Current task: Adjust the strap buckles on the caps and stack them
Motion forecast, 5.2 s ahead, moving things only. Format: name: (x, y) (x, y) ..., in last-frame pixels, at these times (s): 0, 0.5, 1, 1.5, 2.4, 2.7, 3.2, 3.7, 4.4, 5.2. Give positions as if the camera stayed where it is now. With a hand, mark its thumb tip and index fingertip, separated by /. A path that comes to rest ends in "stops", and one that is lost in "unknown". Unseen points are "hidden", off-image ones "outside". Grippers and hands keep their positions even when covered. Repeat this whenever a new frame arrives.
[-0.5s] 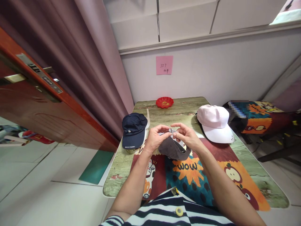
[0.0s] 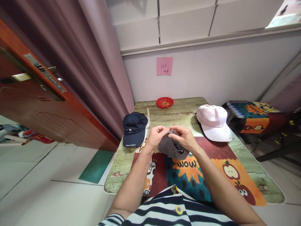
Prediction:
gray cap with 'Always' lettering: (172, 146) (169, 146) (171, 149) (171, 150) (174, 154) stops
left hand: (170, 129)/(168, 134) (163, 130)/(163, 134) (173, 138)/(170, 141) (172, 144)/(167, 144) (173, 147)/(172, 145) (174, 147)/(171, 146) (174, 146)/(171, 146) (176, 147)/(172, 147) (174, 147)/(172, 147) (169, 142)/(165, 145)
right hand: (169, 135)/(168, 131) (171, 139)/(170, 135) (172, 144)/(170, 137) (177, 144)/(173, 140) (175, 141)/(177, 144) (176, 143)/(177, 144) (178, 141)/(178, 142) (178, 144)/(179, 146) (172, 152)/(170, 140) (174, 146)/(173, 140)

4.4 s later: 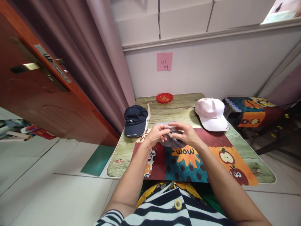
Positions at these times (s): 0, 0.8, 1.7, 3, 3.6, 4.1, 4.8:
gray cap with 'Always' lettering: (172, 137) (172, 137) (171, 136) (170, 117) (172, 120) (211, 82) (216, 102)
left hand: (172, 131)/(170, 132) (167, 127)/(163, 130) (169, 130)/(166, 133) (145, 96)/(156, 99) (165, 117)/(170, 117) (173, 135)/(175, 137) (174, 135)/(176, 137)
right hand: (170, 135)/(168, 126) (172, 130)/(171, 126) (174, 130)/(177, 136) (182, 110)/(178, 112) (184, 122)/(181, 121) (223, 90)/(222, 88) (226, 109)/(227, 108)

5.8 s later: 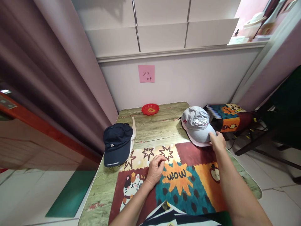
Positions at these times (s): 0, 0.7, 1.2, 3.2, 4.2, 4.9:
navy blue cap: (118, 144) (118, 144) (118, 144) (153, 152) (159, 157) (157, 160)
left hand: (163, 161)/(166, 162) (164, 162)/(167, 163) (156, 157)/(156, 153) unknown
right hand: (209, 132)/(214, 131) (191, 131)/(206, 126) (191, 135)/(207, 127) (165, 131)/(158, 132) (169, 153)/(167, 149) (168, 143)/(165, 137)

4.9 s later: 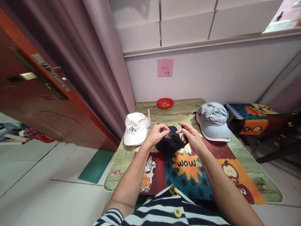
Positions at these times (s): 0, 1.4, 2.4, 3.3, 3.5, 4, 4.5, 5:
navy blue cap: (170, 141) (167, 141) (165, 138) stops
left hand: (169, 132)/(169, 132) (169, 134)/(171, 129) (161, 131)/(160, 128) (164, 132)/(163, 129) (166, 134)/(165, 129) (167, 135)/(167, 131) (166, 134)/(165, 132) (163, 130)/(164, 132)
right hand: (181, 129)/(178, 125) (168, 131)/(169, 133) (170, 130)/(170, 136) (167, 129)/(169, 136) (167, 129)/(170, 136) (174, 131)/(172, 130) (168, 137)/(165, 130) (165, 135)/(165, 134)

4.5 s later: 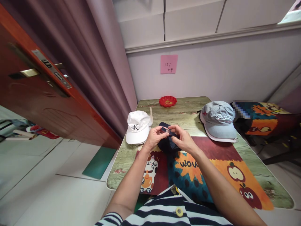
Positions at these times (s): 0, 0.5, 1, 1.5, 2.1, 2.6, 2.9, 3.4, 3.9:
left hand: (169, 134)/(168, 131) (166, 129)/(167, 131) (169, 133)/(169, 134) (167, 133)/(167, 135) (167, 133)/(165, 135) (168, 136)/(165, 138) (166, 138)/(164, 139) (163, 124)/(161, 128) (154, 119)/(167, 119)
right hand: (171, 137)/(168, 130) (169, 135)/(169, 134) (170, 137)/(169, 130) (174, 132)/(171, 133) (175, 132)/(173, 131) (171, 137)/(175, 141) (174, 144)/(174, 143) (180, 124)/(180, 131) (182, 116)/(178, 121)

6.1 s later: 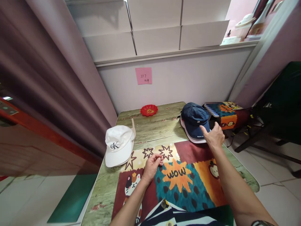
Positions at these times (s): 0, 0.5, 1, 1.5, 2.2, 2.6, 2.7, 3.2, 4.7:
white cap with CK logo: (119, 145) (119, 145) (120, 146) (122, 145) (141, 142) (152, 149) (154, 150) (154, 152) (161, 159)
left hand: (161, 158)/(162, 158) (163, 161)/(163, 161) (116, 134)/(109, 133) (113, 137)/(111, 138) (129, 133)/(127, 138) (131, 137)/(141, 140) (131, 137)/(144, 141) (132, 142)/(139, 142) (152, 152)/(155, 145)
right hand: (201, 126)/(216, 123) (192, 130)/(210, 125) (168, 145)/(171, 136) (163, 146)/(164, 141) (159, 133)/(152, 134) (164, 131)/(155, 132) (165, 131)/(156, 133) (169, 137)/(162, 138) (162, 146)/(162, 146)

